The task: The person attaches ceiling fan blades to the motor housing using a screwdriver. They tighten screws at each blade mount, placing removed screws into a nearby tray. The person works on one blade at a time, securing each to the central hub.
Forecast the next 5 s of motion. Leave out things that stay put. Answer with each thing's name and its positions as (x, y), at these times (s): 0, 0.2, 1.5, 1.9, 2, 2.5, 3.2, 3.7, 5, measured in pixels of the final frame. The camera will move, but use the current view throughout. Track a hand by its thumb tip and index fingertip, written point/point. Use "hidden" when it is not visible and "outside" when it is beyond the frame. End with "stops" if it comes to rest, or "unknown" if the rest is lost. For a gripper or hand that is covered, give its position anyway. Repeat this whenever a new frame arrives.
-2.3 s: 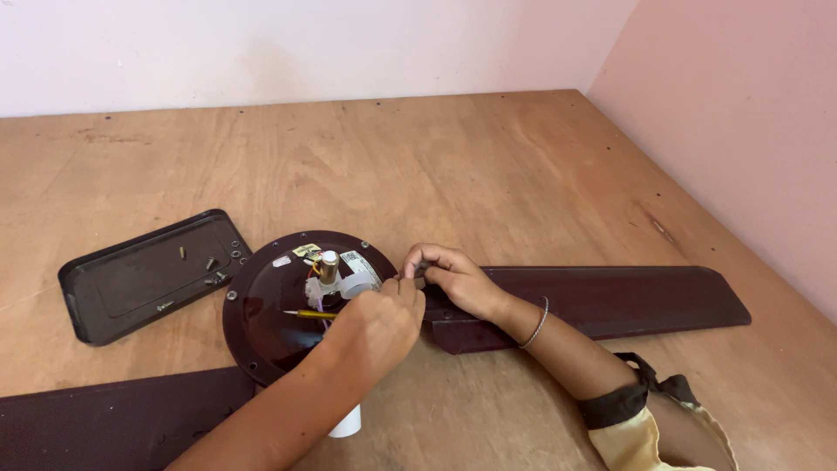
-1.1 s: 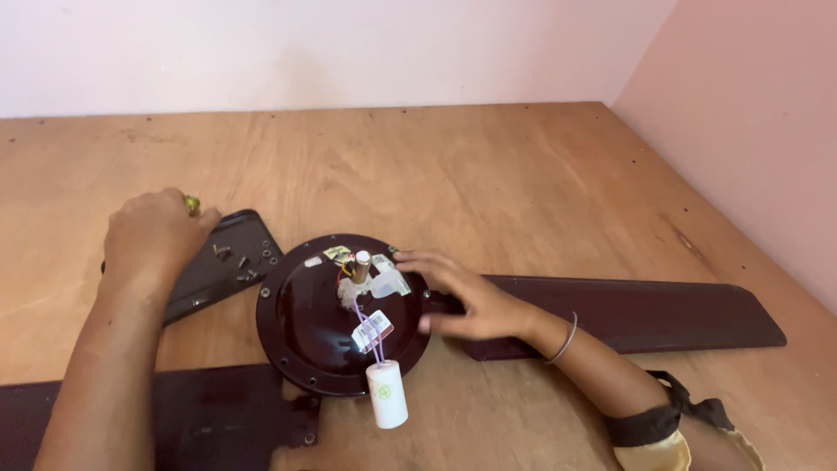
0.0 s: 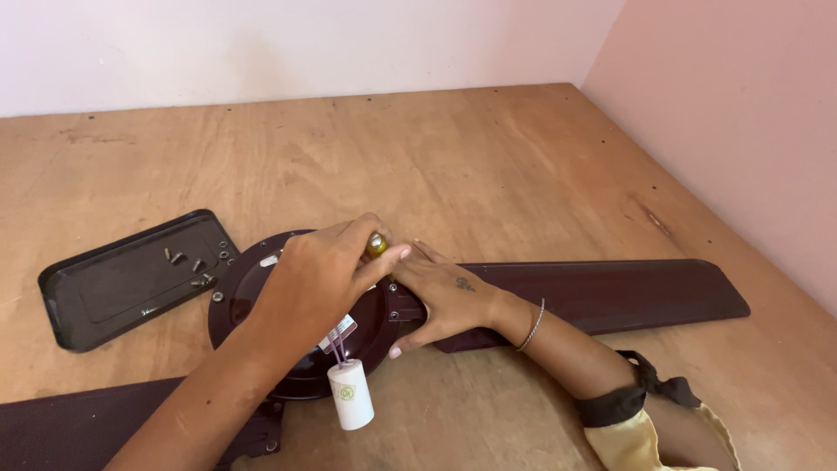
yellow-handled screwdriver: (378, 249) (379, 249) (417, 282) (422, 250) (416, 245) (420, 246) (412, 262) (413, 240) (420, 244)
left hand: (403, 253)/(373, 248) (403, 255)/(380, 248) (432, 275)/(410, 263) (417, 258)/(444, 208) (416, 251)/(444, 211) (422, 251)/(441, 227) (441, 263)/(407, 242) (420, 252)/(422, 201) (421, 255)/(438, 215)
right hand: (398, 358)/(372, 261) (399, 358)/(375, 264) (412, 292)/(409, 275) (411, 285)/(405, 270) (409, 286)/(403, 271) (411, 283)/(404, 262) (410, 288)/(401, 269) (411, 283)/(402, 272) (412, 278)/(402, 267)

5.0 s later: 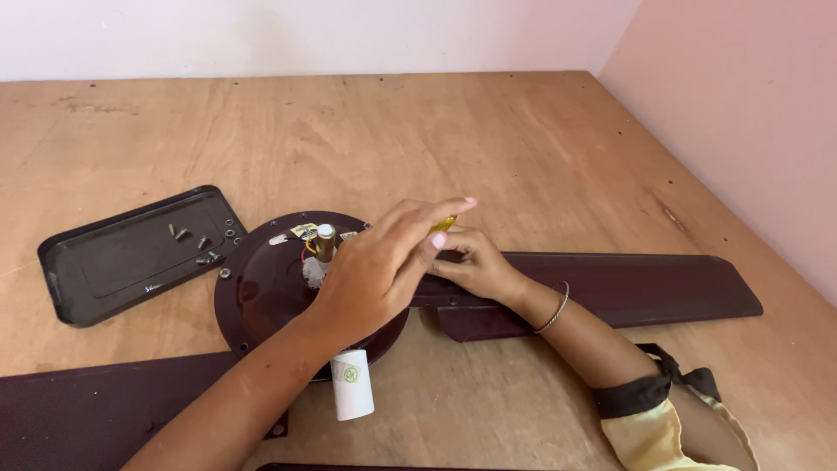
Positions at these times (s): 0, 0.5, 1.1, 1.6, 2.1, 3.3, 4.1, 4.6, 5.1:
yellow-handled screwdriver: (438, 229) (421, 236) (419, 227) (414, 233) (416, 240) (426, 217) (423, 221) (416, 244) (421, 235)
left hand: (439, 240)/(458, 199) (438, 238)/(429, 207) (432, 233)/(449, 186) (435, 234)/(421, 205) (449, 255)/(425, 201) (424, 221)/(434, 165) (426, 226)/(434, 195) (445, 250)/(441, 191) (442, 240)/(433, 210)

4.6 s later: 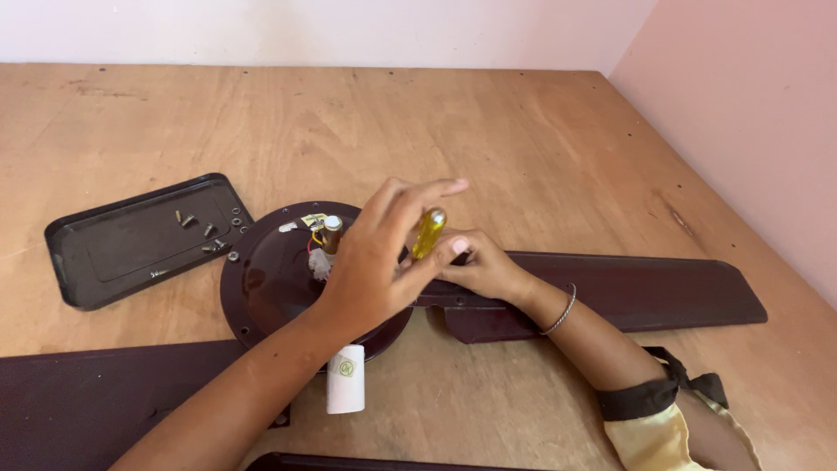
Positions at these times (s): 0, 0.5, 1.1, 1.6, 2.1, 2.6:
yellow-handled screwdriver: (426, 238) (431, 229) (431, 221) (430, 213) (423, 230) (419, 235)
left hand: (455, 246)/(454, 185) (452, 236)/(444, 205) (449, 227)/(445, 189) (440, 220)/(447, 184) (447, 238)/(429, 180) (453, 239)/(438, 201)

